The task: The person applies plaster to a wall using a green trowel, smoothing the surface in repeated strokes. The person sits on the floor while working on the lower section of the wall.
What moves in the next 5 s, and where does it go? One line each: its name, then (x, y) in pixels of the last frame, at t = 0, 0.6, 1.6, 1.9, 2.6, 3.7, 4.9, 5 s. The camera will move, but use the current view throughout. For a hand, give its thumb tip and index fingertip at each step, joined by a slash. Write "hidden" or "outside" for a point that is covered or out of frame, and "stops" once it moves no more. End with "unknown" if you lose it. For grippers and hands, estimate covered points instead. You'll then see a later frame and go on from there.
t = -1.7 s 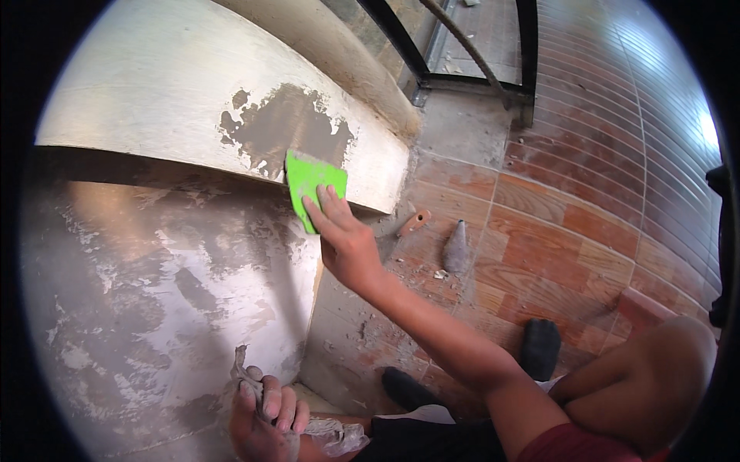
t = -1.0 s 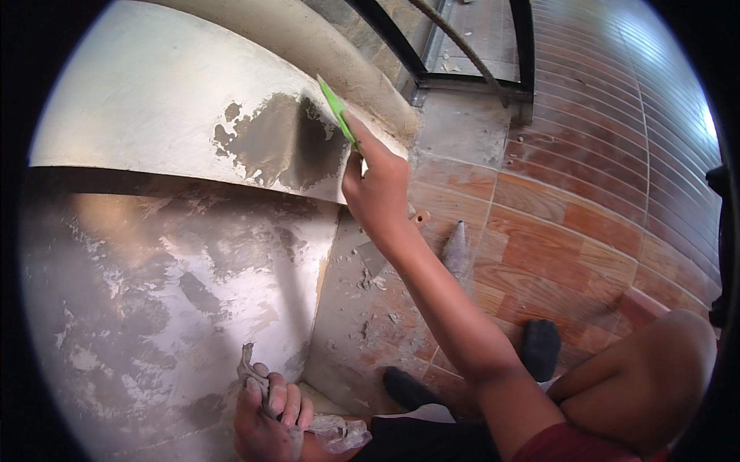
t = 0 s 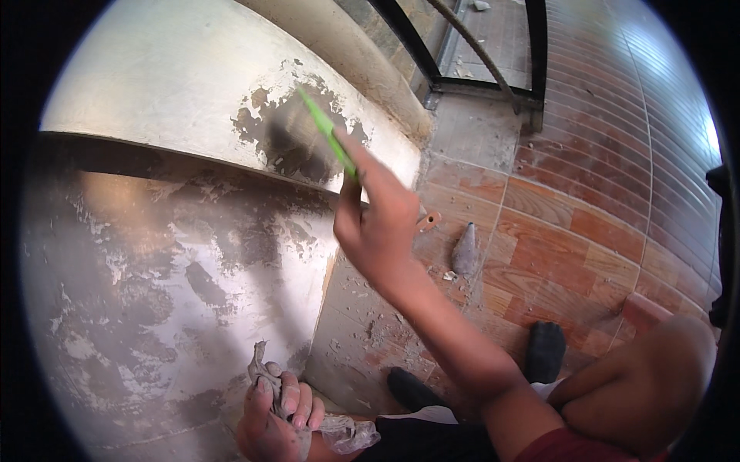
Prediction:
green plastic plaster trowel: (324, 128) (263, 154) (382, 152) (413, 146) (335, 181) (316, 199) (274, 182) (278, 199)
left hand: (250, 380)/(270, 369) (253, 381)/(270, 377) (258, 378)/(277, 371) (254, 379)/(273, 367) (257, 384)/(274, 376) (260, 394)/(278, 375) (257, 383)/(276, 371) (263, 383)/(281, 380)
right hand: (354, 180)/(337, 132) (287, 208)/(250, 171) (414, 153)/(406, 142) (430, 148)/(433, 137) (346, 226)/(328, 184) (332, 242)/(304, 210) (297, 230)/(261, 202) (306, 239)/(271, 213)

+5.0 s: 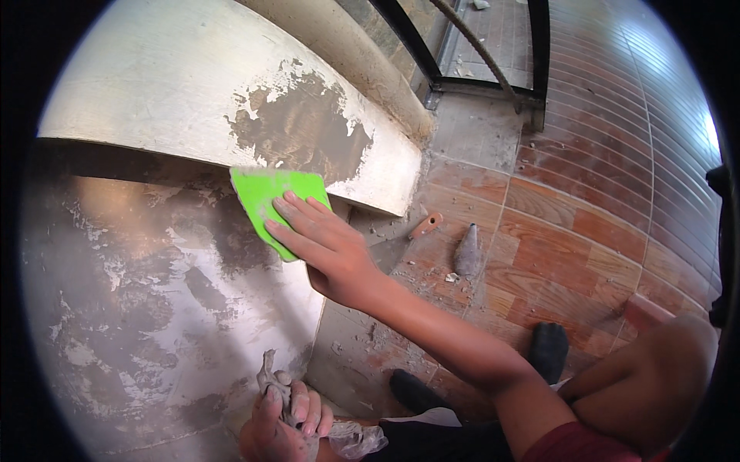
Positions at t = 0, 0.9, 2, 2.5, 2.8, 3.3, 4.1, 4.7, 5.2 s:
green plastic plaster trowel: (277, 203) (314, 167) (286, 149) (311, 149) (285, 104) (260, 207) (265, 166) (317, 116) (266, 161)
left hand: (265, 391)/(284, 388) (258, 410)/(277, 396) (256, 399)/(275, 386) (263, 388)/(285, 377) (265, 393)/(284, 381) (267, 390)/(288, 374) (271, 388)/(289, 378) (280, 379)/(299, 397) (272, 388)/(290, 377)
right hand: (307, 243)/(271, 218) (329, 213)/(302, 184) (304, 204)/(275, 166) (329, 186)/(319, 146) (301, 154)/(273, 111) (287, 253)/(255, 218) (279, 225)/(244, 191) (342, 160)/(328, 121) (276, 220)/(245, 187)

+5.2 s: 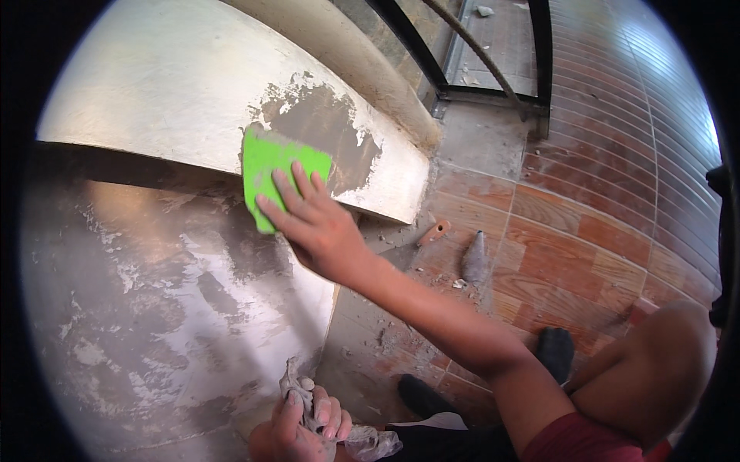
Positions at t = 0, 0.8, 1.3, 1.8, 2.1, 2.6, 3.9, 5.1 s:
green plastic plaster trowel: (280, 171) (308, 92) (278, 218) (320, 98) (293, 139) (285, 217) (377, 120) (358, 139)
left hand: (283, 389)/(301, 379) (290, 387)/(310, 407) (296, 380)/(316, 400) (292, 386)/(316, 403) (290, 390)/(311, 400) (293, 382)/(313, 374) (295, 387)/(318, 378) (300, 384)/(321, 382)
right hand: (289, 227)/(259, 196) (316, 145)/(299, 103) (299, 262)/(267, 245) (335, 144)/(318, 113) (295, 196)/(275, 162) (306, 251)/(286, 237) (381, 149)/(390, 124) (368, 161)/(365, 137)

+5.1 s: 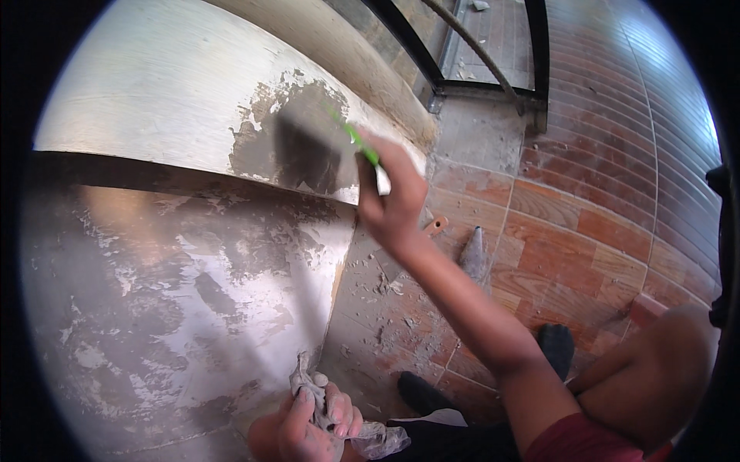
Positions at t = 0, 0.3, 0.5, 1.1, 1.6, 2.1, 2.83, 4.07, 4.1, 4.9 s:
green plastic plaster trowel: (350, 136) (327, 122) (312, 197) (409, 128) (339, 203) (372, 124) (321, 229) (320, 108) (318, 108) (300, 97)
left hand: (296, 384)/(316, 381) (295, 393)/(313, 378) (295, 390)/(316, 384) (296, 380)/(317, 401) (301, 382)/(319, 404) (304, 378)/(331, 395) (301, 377)/(326, 385) (302, 386)/(326, 373) (301, 387)/(325, 374) (298, 391)/(321, 378)
right hand: (361, 159)/(357, 135) (345, 172)/(323, 140) (331, 237)/(302, 221) (415, 158)/(420, 138) (356, 242)/(337, 211) (387, 179)/(377, 138) (352, 260)/(329, 241) (343, 170)/(322, 128) (337, 173)/(314, 130) (327, 160)/(295, 120)

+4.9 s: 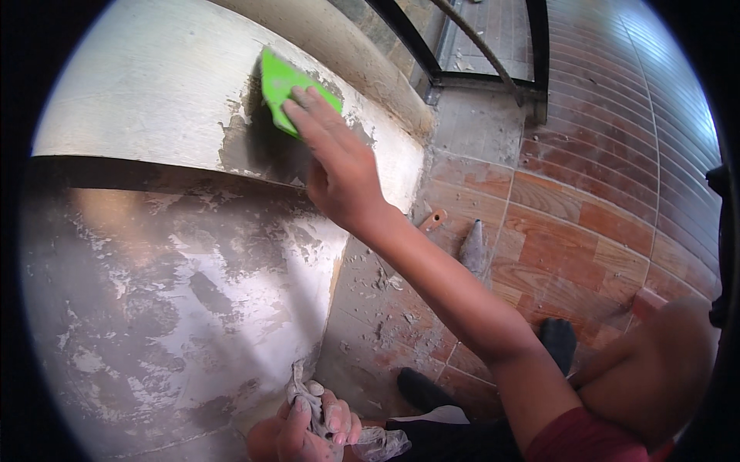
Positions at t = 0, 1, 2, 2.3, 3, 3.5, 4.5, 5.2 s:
green plastic plaster trowel: (291, 88) (386, 169) (235, 312) (217, 320) (211, 315) (219, 316) (251, 310) (356, 150)
crumpled plaster-smeared plastic bag: (363, 437) (358, 417) (327, 386) (313, 390) (294, 391) (288, 403) (304, 406) (324, 411)
left hand: (295, 393)/(318, 379) (294, 379)/(304, 366) (274, 351)/(270, 349) (251, 363)/(247, 371) (231, 362)/(233, 366) (246, 366)/(244, 379) (273, 366)/(273, 374) (258, 380)/(264, 378)
right hand: (320, 152)/(286, 112) (430, 171)/(424, 159) (263, 330)/(265, 314) (240, 347)/(242, 332) (154, 190)/(146, 96) (265, 276)/(254, 255) (281, 322)/(274, 317) (351, 173)/(350, 135)

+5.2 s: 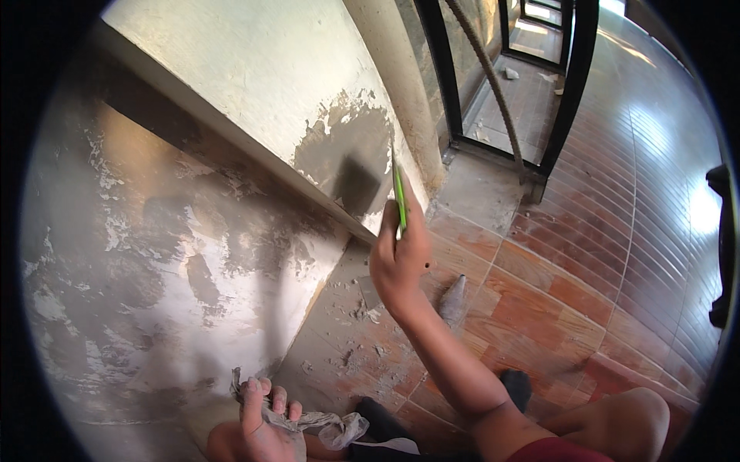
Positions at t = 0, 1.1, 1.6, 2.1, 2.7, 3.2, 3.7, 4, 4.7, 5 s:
green plastic plaster trowel: (398, 191) (279, 183) (392, 137) (254, 102) (299, 64) (226, 189) (250, 140) (207, 210) (240, 165) (255, 135)
crumpled plaster-smeared plastic bag: (309, 422) (318, 419) (315, 423) (308, 427) (315, 422) (318, 418) (316, 417) (323, 415) (319, 419) (326, 416)
left hand: (245, 380)/(249, 379) (248, 375)/(256, 377) (249, 377)/(253, 378) (242, 383)/(248, 382) (250, 377)/(254, 376) (255, 372)/(260, 373) (256, 373)/(260, 374) (260, 370)/(264, 369) (253, 374)/(261, 373) (260, 371)/(267, 371)
right hand: (386, 208)/(397, 176) (299, 242)/(293, 156) (441, 127)/(427, 113) (237, 174)/(232, 103) (305, 141)/(298, 63) (256, 251)/(210, 194) (234, 204)/(213, 141) (219, 280)/(174, 220) (231, 242)/(193, 188) (260, 225)/(231, 154)

